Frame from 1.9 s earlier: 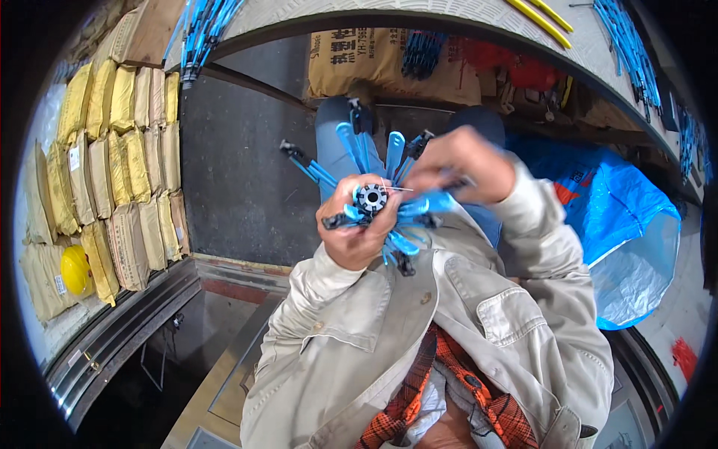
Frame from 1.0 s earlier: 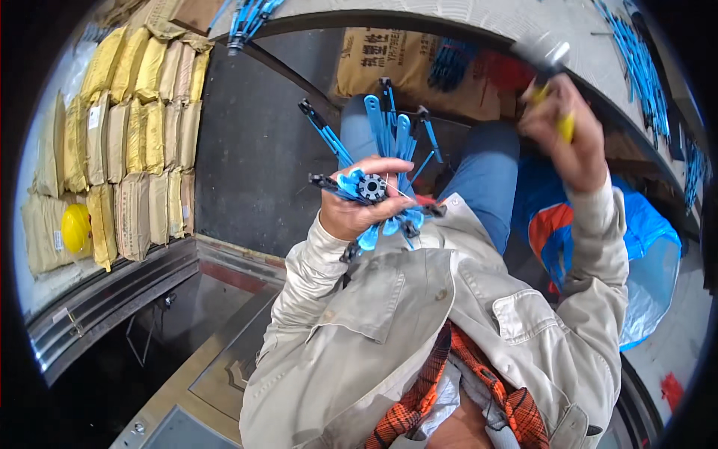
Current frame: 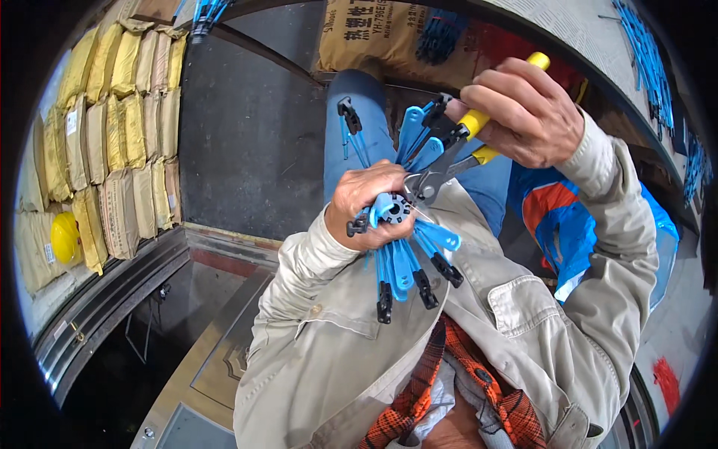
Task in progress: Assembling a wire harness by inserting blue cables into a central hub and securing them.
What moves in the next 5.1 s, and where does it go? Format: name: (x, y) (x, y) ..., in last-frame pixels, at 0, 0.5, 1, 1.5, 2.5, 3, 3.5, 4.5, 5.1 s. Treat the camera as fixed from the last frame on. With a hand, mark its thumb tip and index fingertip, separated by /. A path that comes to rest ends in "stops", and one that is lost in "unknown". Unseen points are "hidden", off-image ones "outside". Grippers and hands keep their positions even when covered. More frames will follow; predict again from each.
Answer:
blue rib assembly with black hub: (394, 210) (385, 194) (380, 213) (372, 193) (379, 193) (373, 209) (374, 221) (371, 200) (380, 183)
yellow-handled cutting pliers: (458, 155) (451, 180) (453, 221) (443, 177) (448, 197) (450, 209) (447, 220) (432, 184) (454, 179)
left hand: (409, 214)/(417, 190) (402, 211)/(420, 174) (414, 242)/(424, 190) (420, 228)/(409, 162) (423, 242)/(420, 174) (414, 255)/(418, 189) (411, 264)/(417, 203) (419, 223)/(396, 170) (423, 221)/(411, 165)
right hand: (473, 115)/(463, 111) (469, 155)/(471, 148) (498, 245)/(494, 230) (476, 174)/(475, 159) (484, 220)/(474, 176) (487, 227)/(466, 188) (490, 251)/(468, 209) (450, 183)/(457, 170) (474, 204)/(487, 191)

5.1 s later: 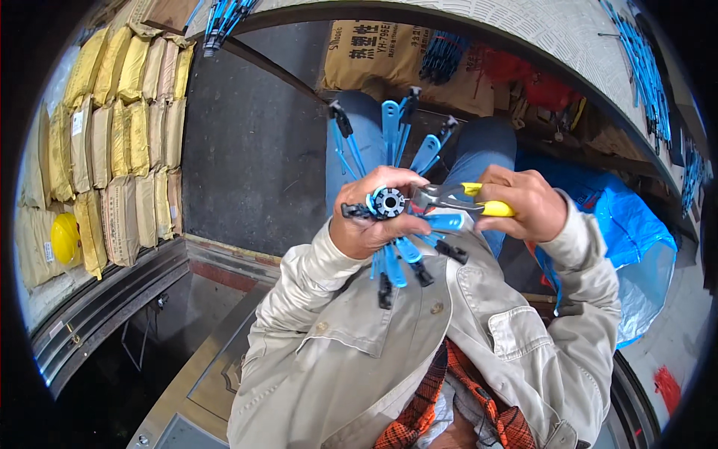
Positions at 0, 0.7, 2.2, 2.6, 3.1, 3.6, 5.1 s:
blue rib assembly with black hub: (388, 203) (383, 176) hidden hidden hidden hidden hidden
yellow-handled cutting pliers: (460, 200) (462, 179) (600, 52) stops
bundle of blue ribs: hidden hidden (632, 40) (621, 118) (515, 56) (504, 100) (505, 84)
left hand: (429, 241)/(418, 186) (415, 208)/(408, 163) outside (497, 39)/(503, 37) (515, 7)/(516, 5) (502, 63)/(507, 55) (514, 55)/(513, 52)
right hand: (477, 223)/(491, 211) (494, 196)/(500, 178) (635, 49)/(636, 60) (625, 153)/(609, 149) (583, 78)/(586, 64) (624, 49)/(629, 51) (635, 67)/(643, 78)

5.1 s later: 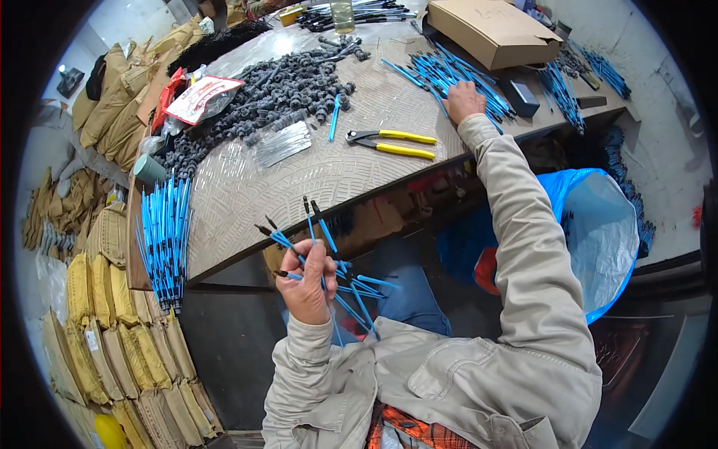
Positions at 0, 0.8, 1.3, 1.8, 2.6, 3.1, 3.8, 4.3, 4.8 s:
bundle of blue ribs: (320, 267) (308, 267) (298, 248) (338, 280) (351, 285) (349, 297) (338, 304) (315, 254) (297, 270)
blue folding rib with black joints: (451, 92) (455, 167) (326, 256) hidden hidden hidden hidden hidden hidden
blue folding rib with black joints: hidden hidden hidden (453, 101) (391, 125) (397, 124) (451, 85) (377, 206) hidden
left hand: (312, 246)/(314, 241) (279, 245)/(298, 232) (296, 231)/(293, 214) (313, 253)/(342, 264) (338, 256)/(368, 263) (327, 268)/(357, 276) (324, 281)/(349, 277) (304, 226)/(323, 212) (264, 249)/(262, 237)
right hand: (442, 93)/(455, 90) (460, 183)/(448, 181) (366, 247)/(362, 250) (451, 95)/(459, 98) (423, 121)/(430, 120) (443, 133)/(440, 129) (464, 96)/(465, 92) (426, 256)/(425, 257) (422, 174)/(418, 170)

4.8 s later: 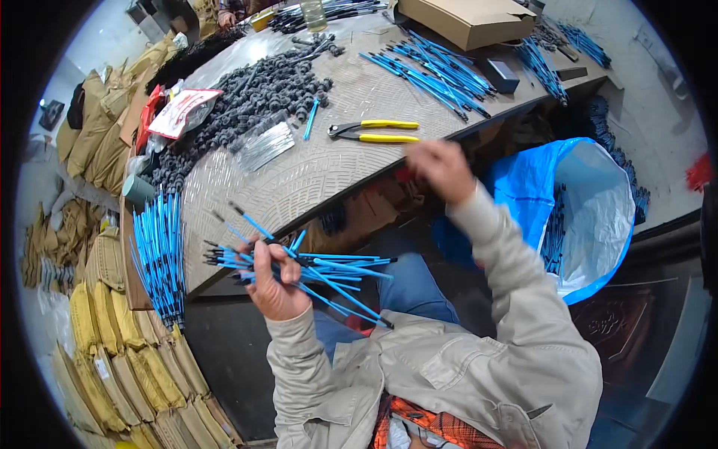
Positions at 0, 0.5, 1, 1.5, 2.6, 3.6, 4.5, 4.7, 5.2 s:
bundle of blue ribs: (294, 267) (325, 278) (340, 279) (310, 261) (299, 281) (304, 255) (292, 276) (300, 268) (281, 283)
blue folding rib with black joints: hidden (410, 84) (430, 39) (345, 222) hidden hidden hidden hidden hidden
blue folding rib with black joints: hidden hidden hidden hidden (410, 93) (351, 246) hidden hidden hidden
blue folding rib with black joints: hidden hidden hidden hidden hidden hidden (438, 85) (457, 102) (286, 239)
left hand: (259, 249)/(256, 237) (302, 268)/(309, 252) (325, 262)/(348, 257) (279, 239)/(296, 218) (262, 267)/(261, 249) (294, 236)/(292, 221) (281, 269)/(276, 258) (288, 253)/(287, 240) (274, 271)/(274, 253)
right hand: (410, 160)/(406, 157) (415, 75)/(418, 76) (435, 24)/(426, 22) (370, 227)/(360, 234) (413, 94)/(420, 93) (371, 275)/(368, 276) (440, 85)/(447, 80) (460, 119)/(469, 109) (345, 260)/(342, 249)

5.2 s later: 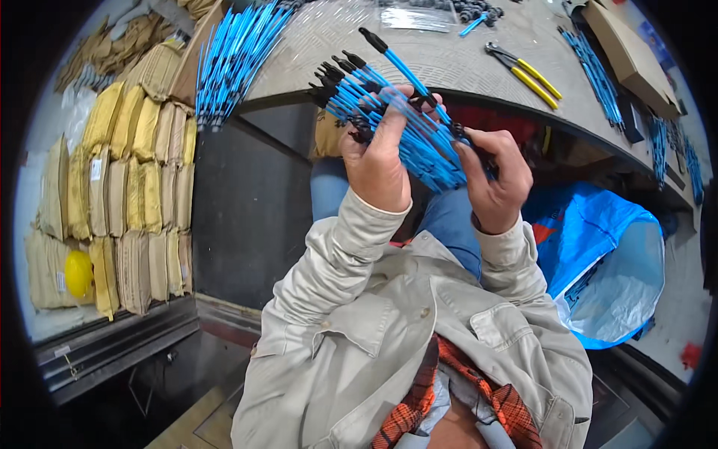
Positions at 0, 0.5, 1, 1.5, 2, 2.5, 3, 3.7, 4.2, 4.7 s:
bundle of blue ribs: (390, 126) (396, 134) (427, 161) (418, 173) (363, 155) (359, 230) (398, 90) (396, 69) stops
thin metal wire: hidden hidden hidden hidden hidden hidden hidden (444, 18) (438, 52) (425, 49)
left hand: (403, 105)/(410, 91) (423, 135)/(426, 113) (441, 195)/(445, 184) (447, 211)/(454, 197) (397, 179)/(419, 144) (401, 244)/(437, 211) (411, 128)/(422, 112) (412, 83)/(421, 73) (412, 89)/(419, 74) (408, 89)/(413, 75)
right hand: (464, 148)/(474, 134) (450, 154)/(455, 140) (428, 180)/(426, 167) (531, 116)/(470, 81) (430, 202)/(368, 215) (485, 186)/(382, 115) (432, 3)/(426, 8) outside (468, 70)/(455, 55) (463, 68)/(449, 52)

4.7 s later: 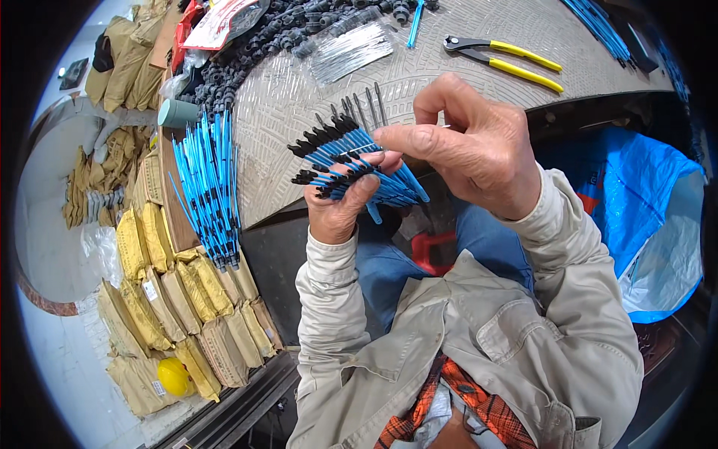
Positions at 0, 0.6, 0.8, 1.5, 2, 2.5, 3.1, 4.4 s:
thin metal wire: (363, 148) (350, 156) (352, 152) (349, 161) (349, 164) (346, 162) (352, 163) (310, 161)
left hand: (377, 182)/(376, 155) (378, 184)/(376, 157) (384, 185)/(382, 158) (380, 188)/(381, 166) (374, 188)/(370, 180) (378, 189)/(376, 176) (392, 185)/(390, 166) (391, 173)/(389, 162)
right hand: (423, 138)/(393, 137) (401, 141)/(376, 139) (402, 142)/(378, 138) (393, 144)/(383, 142) (395, 149)/(386, 145) (386, 149)/(375, 144) (375, 126)/(336, 111) (375, 55)/(367, 53)

